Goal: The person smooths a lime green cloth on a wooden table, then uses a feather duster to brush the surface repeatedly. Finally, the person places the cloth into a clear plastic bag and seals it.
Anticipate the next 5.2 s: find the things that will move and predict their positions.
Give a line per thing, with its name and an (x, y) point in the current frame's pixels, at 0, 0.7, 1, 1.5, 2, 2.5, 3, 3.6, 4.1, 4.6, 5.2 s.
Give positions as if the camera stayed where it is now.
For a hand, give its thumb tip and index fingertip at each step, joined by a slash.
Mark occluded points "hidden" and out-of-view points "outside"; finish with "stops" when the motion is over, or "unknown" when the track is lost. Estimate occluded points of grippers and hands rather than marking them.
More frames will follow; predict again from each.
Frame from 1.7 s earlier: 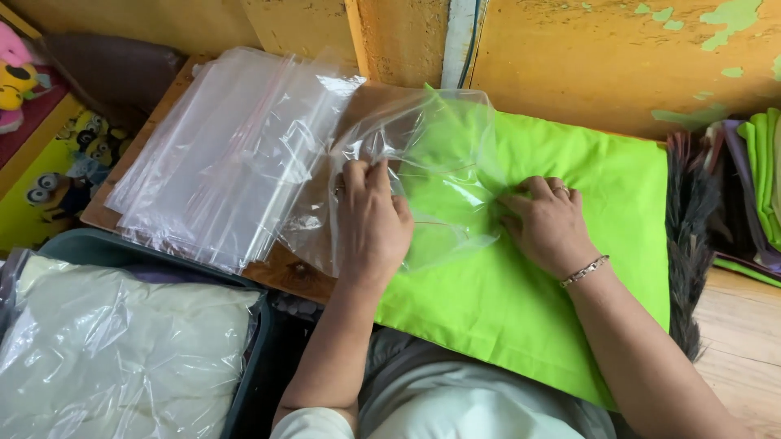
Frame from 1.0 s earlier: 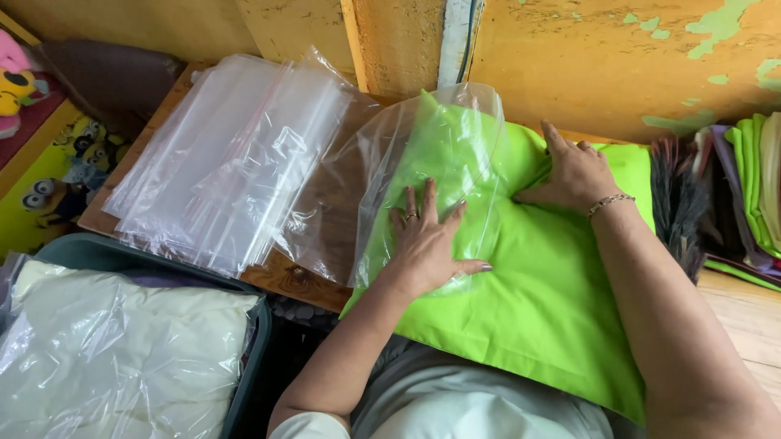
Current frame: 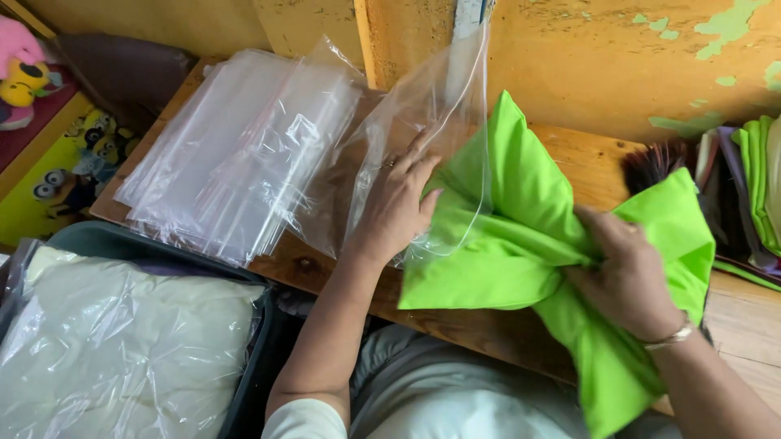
lime green cloth cushion: (567, 256) (595, 283) (590, 284) (596, 264) (594, 272) (577, 236) (578, 228) (571, 229) (548, 217) (530, 234) (517, 203)
clear plastic zip bag: (403, 159) (411, 188) (403, 189) (420, 159) (419, 167) (411, 173) (418, 164) (419, 159) (418, 159) (417, 154) (421, 152)
left hand: (440, 191)/(439, 157) (446, 223)/(484, 180) (431, 250)/(486, 179) (454, 257)/(517, 228) (460, 241)/(471, 238) (481, 261)/(505, 250) (487, 266)/(494, 252) (534, 252)/(540, 206) (529, 205)/(518, 164) (545, 207)/(526, 149) (567, 192)/(564, 191)
right hand: (573, 271)/(576, 212) (657, 278)/(599, 228) (586, 261)/(519, 221) (609, 242)/(576, 179) (522, 309)/(530, 208) (537, 207)/(521, 177) (553, 207)/(547, 184) (510, 250)/(519, 227) (605, 215)/(648, 145) (517, 315)/(553, 243) (559, 249)/(551, 246)

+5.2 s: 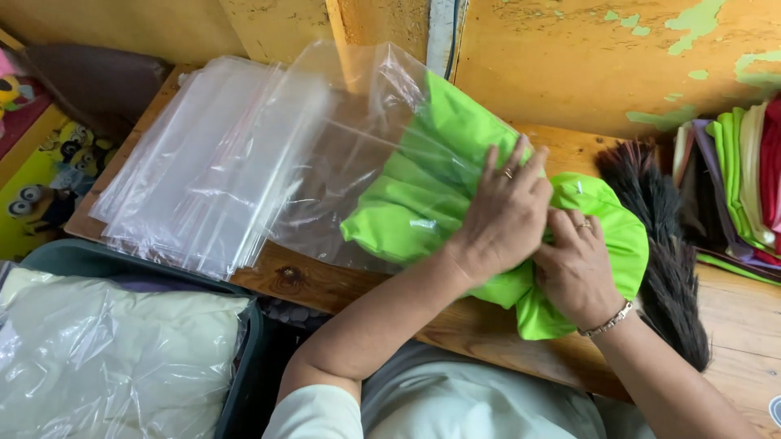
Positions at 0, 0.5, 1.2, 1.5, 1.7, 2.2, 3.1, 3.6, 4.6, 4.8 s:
lime green cloth cushion: (494, 207) (498, 218) (493, 220) (477, 218) (472, 208) (442, 173) (521, 168) (432, 180) (495, 220) (492, 223)
clear plastic zip bag: (397, 159) (395, 164) (396, 165) (393, 162) (395, 161) (406, 149) (491, 144) (432, 180) (507, 225) (510, 229)
left hand: (543, 194)/(541, 193) (524, 201)/(518, 199) (519, 205)/(515, 203) (508, 191)/(503, 193) (522, 196)/(515, 194) (569, 234)/(563, 225) (492, 268)/(493, 266) (575, 311)/(527, 299) (561, 256)/(548, 182) (545, 249)/(533, 176)
right hand: (540, 249)/(532, 247) (549, 240)/(592, 182) (569, 199)/(565, 150) (537, 321)/(555, 217) (537, 299)/(600, 205) (545, 231)/(566, 224) (628, 200)/(637, 188) (545, 242)/(574, 164) (574, 283)/(595, 211) (554, 316)/(565, 236)

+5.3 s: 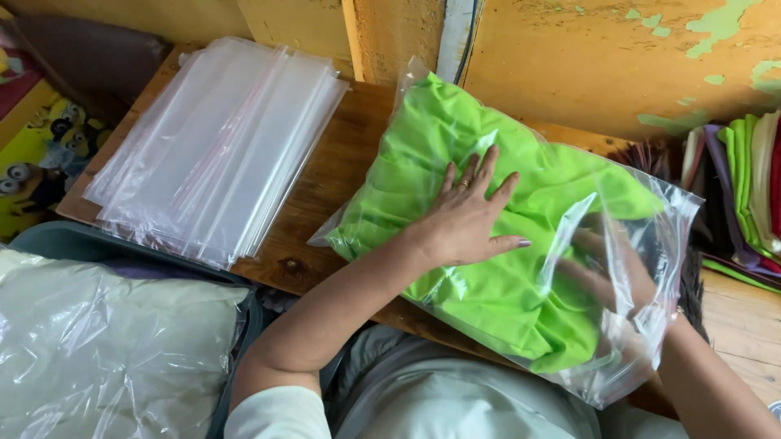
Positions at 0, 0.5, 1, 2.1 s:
lime green cloth cushion: (488, 219) (474, 223) (457, 214) (477, 198)
left hand: (529, 241)/(516, 181) (528, 181)/(514, 123) (524, 181)/(500, 110) (513, 178)/(493, 137)
right hand: (534, 273)/(540, 227) (531, 211)/(530, 161) (506, 195)/(493, 162) (511, 280)/(524, 224)

